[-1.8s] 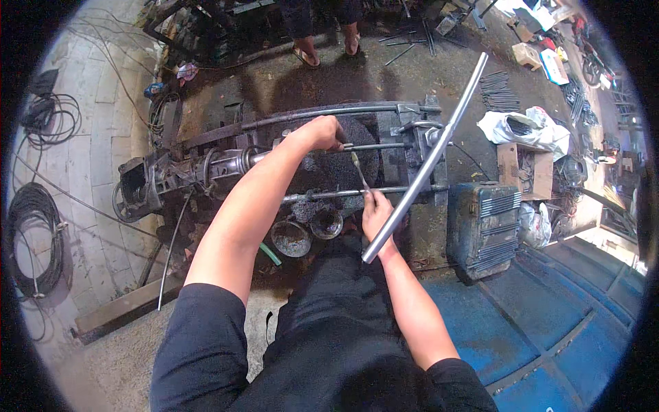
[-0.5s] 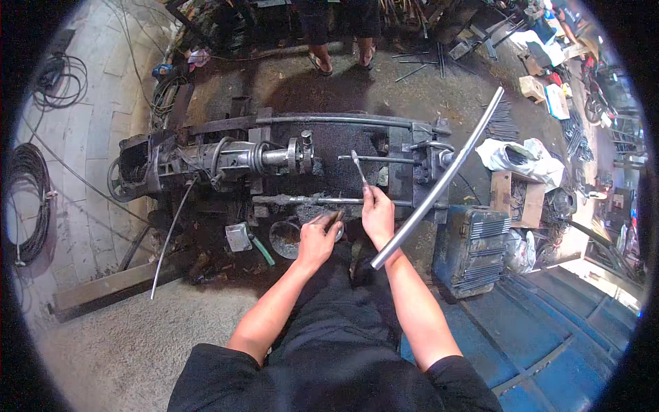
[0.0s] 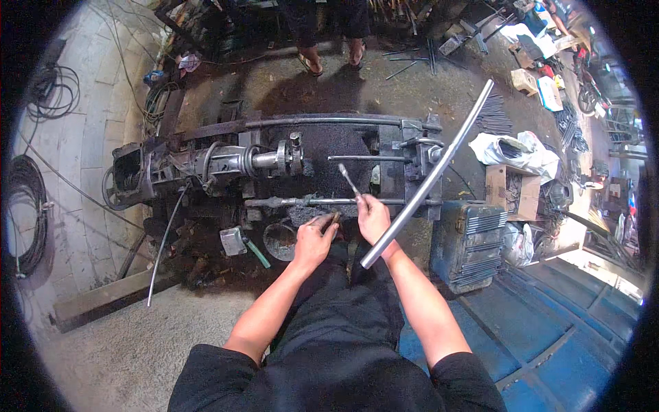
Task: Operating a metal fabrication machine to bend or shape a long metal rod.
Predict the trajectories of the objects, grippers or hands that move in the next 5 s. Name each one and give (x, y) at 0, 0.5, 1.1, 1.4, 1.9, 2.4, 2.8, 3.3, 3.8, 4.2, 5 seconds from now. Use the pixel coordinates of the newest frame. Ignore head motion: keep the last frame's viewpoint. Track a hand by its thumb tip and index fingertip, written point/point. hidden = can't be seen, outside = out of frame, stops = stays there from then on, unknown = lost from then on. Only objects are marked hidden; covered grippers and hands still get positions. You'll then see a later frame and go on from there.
pink-handled toothbrush: (351, 183) (363, 185) (360, 187) (342, 173) (334, 181) (402, 237) (407, 230) (413, 221) stops
left hand: (335, 226)/(332, 215) (335, 228)/(331, 217) (335, 229)/(333, 218) (338, 230)/(336, 221) (351, 238)/(350, 231) (375, 224)/(370, 219) (394, 207)/(387, 208) (360, 230)/(357, 224) (215, 266)/(207, 260) (184, 241)/(173, 236) (254, 251)/(239, 259)
right hand: (363, 196)/(362, 198) (368, 200)/(368, 203) (368, 200)/(368, 200) (353, 187)/(353, 189) (352, 190)/(353, 191) (403, 250)/(406, 244) (404, 223)/(410, 208) (371, 259)/(367, 226) (227, 275)/(219, 252) (187, 233)/(186, 211) (445, 188)/(456, 167)

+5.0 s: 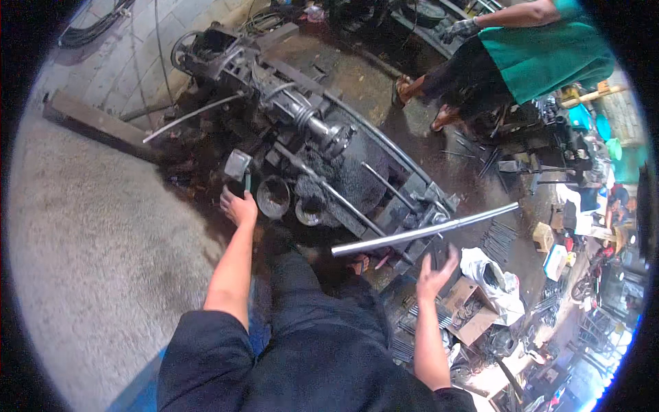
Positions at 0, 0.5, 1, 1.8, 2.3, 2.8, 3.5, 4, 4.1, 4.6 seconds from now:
sliding vise with long steel bar handle: (437, 229) (440, 230) (436, 226) (438, 213) (433, 203) (428, 201) (429, 202) (429, 202) stops
left hand: (246, 190)/(229, 185) (235, 191)/(236, 199) (254, 132)/(254, 134) (319, 95)/(321, 101) (315, 92)/(318, 100) (320, 94)/(320, 100) stops
right hand: (427, 256)/(447, 247) (418, 224)/(445, 211) (421, 218)/(445, 209) (416, 217)/(440, 211) (410, 210)/(434, 204) (409, 209)/(431, 203) (405, 208)/(430, 202) stops

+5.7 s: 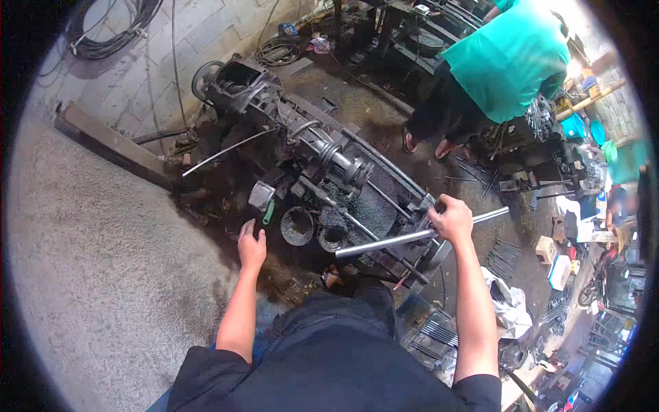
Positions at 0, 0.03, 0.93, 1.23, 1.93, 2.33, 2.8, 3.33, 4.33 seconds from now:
left hand: (260, 230)/(254, 220) (261, 230)/(255, 220) (278, 230)/(267, 215) (288, 236)/(268, 213) stops

